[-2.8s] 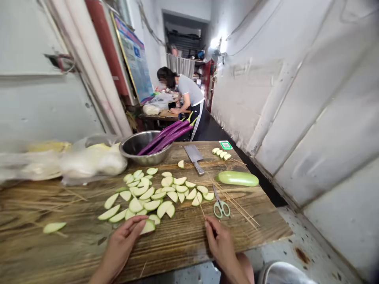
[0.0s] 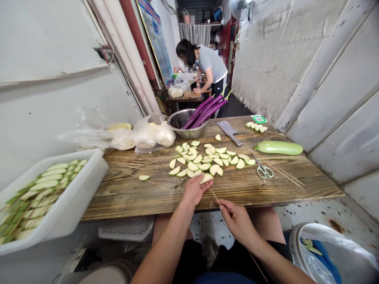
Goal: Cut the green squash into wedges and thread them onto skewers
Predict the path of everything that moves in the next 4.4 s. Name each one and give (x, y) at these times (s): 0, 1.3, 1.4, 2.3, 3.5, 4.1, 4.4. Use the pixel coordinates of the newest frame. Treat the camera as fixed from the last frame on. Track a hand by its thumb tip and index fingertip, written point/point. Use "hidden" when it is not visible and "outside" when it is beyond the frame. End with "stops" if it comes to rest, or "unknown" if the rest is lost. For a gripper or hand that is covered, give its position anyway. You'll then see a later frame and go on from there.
bamboo skewer: (219, 204) (219, 204) (219, 204) (219, 205) (217, 206) (216, 212) (216, 212)
right hand: (221, 206)/(214, 201) (220, 206)/(214, 201) (220, 206)/(214, 202) (220, 206)/(213, 201) (215, 202)/(208, 198) (210, 194)/(203, 197) (210, 192)/(204, 196)

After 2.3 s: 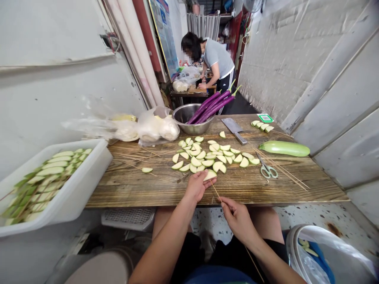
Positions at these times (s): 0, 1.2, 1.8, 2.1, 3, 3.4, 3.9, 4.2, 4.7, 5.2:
bamboo skewer: (221, 202) (219, 203) (218, 208) (217, 209) (217, 209) (216, 210) (216, 210) (215, 209) (218, 205) (216, 204)
right hand: (222, 203)/(216, 198) (218, 199)/(210, 194) (212, 190)/(206, 193) (212, 188)/(206, 192) (211, 186)/(205, 190) (210, 186)/(204, 190) (210, 184)/(203, 188) (210, 181)/(203, 188) (213, 191)/(207, 195) (211, 183)/(206, 190)

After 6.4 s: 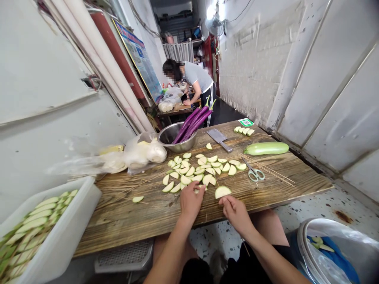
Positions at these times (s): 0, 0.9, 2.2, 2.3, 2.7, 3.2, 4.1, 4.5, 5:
bamboo skewer: (230, 208) (233, 212) (210, 225) (210, 225) (211, 224) stops
green squash wedge: (223, 192) (229, 204) (204, 216) (205, 216) (205, 215) (206, 214) stops
green squash wedge: (197, 178) (202, 182) (185, 190) (186, 189) (187, 190) (188, 189) (190, 190) stops
left hand: (205, 186)/(202, 183) (206, 183)/(203, 178) (184, 186)/(183, 184) (184, 186)/(183, 184) (185, 186)/(184, 184) (187, 186)/(186, 184) (189, 186)/(188, 185) stops
right hand: (222, 199)/(219, 207) (230, 211)/(228, 220) (206, 224)/(205, 233) (206, 224)/(205, 233) (206, 222)/(205, 231) (207, 222)/(206, 231) (208, 221)/(205, 229) stops

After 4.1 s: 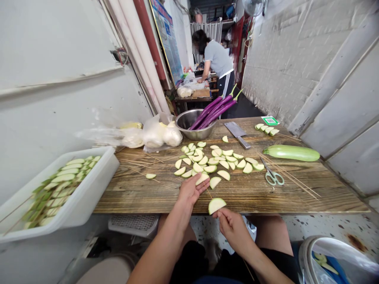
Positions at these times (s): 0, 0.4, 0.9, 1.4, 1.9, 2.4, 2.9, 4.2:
green squash wedge: (217, 205) (217, 204) (216, 203) (217, 202) (216, 201) (215, 198) (214, 196) (209, 189)
right hand: (217, 212)/(213, 219) (217, 211)/(212, 218) (216, 210)/(211, 216) (217, 209)/(212, 215) (217, 207)/(212, 214) (216, 205)/(211, 211) (214, 203)/(210, 209) (210, 195)/(206, 202)

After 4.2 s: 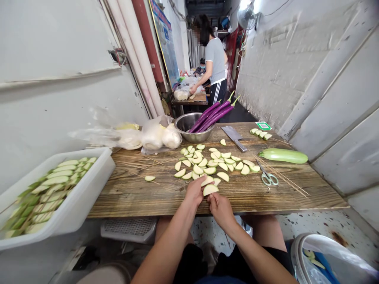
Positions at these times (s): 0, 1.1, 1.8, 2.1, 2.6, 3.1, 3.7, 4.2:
bamboo skewer: (217, 210) (261, 206) (232, 209) (221, 212) (219, 211) (221, 211) stops
green squash wedge: (210, 190) (257, 196) (228, 200) (217, 203) (214, 201) (216, 202) stops
green squash wedge: (207, 181) (253, 186) (222, 191) (210, 193) (207, 193) (210, 193) stops
green squash wedge: (223, 176) (223, 176) (208, 171) (195, 176) (197, 175) (199, 175) (201, 177) (202, 177)
left hand: (207, 176)/(207, 176) (225, 180)/(227, 175) (206, 170)/(206, 168) (195, 171)/(197, 171) (195, 173)/(196, 171) (198, 173)/(198, 171) (200, 174)/(200, 173) (203, 174)/(202, 173)
right hand: (212, 196)/(207, 203) (258, 203)/(252, 208) (230, 208)/(227, 216) (219, 211)/(218, 220) (216, 209)/(215, 218) (219, 210)/(216, 218) stops

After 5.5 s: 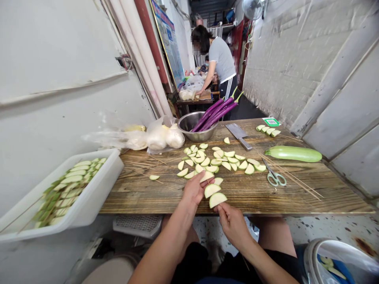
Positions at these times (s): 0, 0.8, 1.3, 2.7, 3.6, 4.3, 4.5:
bamboo skewer: (222, 211) (221, 210) (220, 211) (227, 202) (224, 204) (226, 204) (228, 205)
green squash wedge: (217, 200) (217, 199) (216, 198) (223, 189) (220, 194) (222, 193) (223, 194)
green squash wedge: (211, 190) (211, 190) (211, 190) (218, 180) stops
green squash wedge: (207, 177) (207, 178) (209, 181) (215, 171) stops
left hand: (205, 172)/(206, 172) (205, 174)/(206, 174) (208, 175)/(208, 175) (222, 182)/(221, 183) (213, 174)/(214, 174) (217, 175)/(217, 176) (217, 175)/(218, 176)
right hand: (219, 208)/(214, 214) (218, 207)/(214, 213) (217, 205)/(213, 211) (222, 200)/(220, 210) (223, 206)/(217, 209) (225, 204)/(221, 209) (226, 204)/(221, 210)

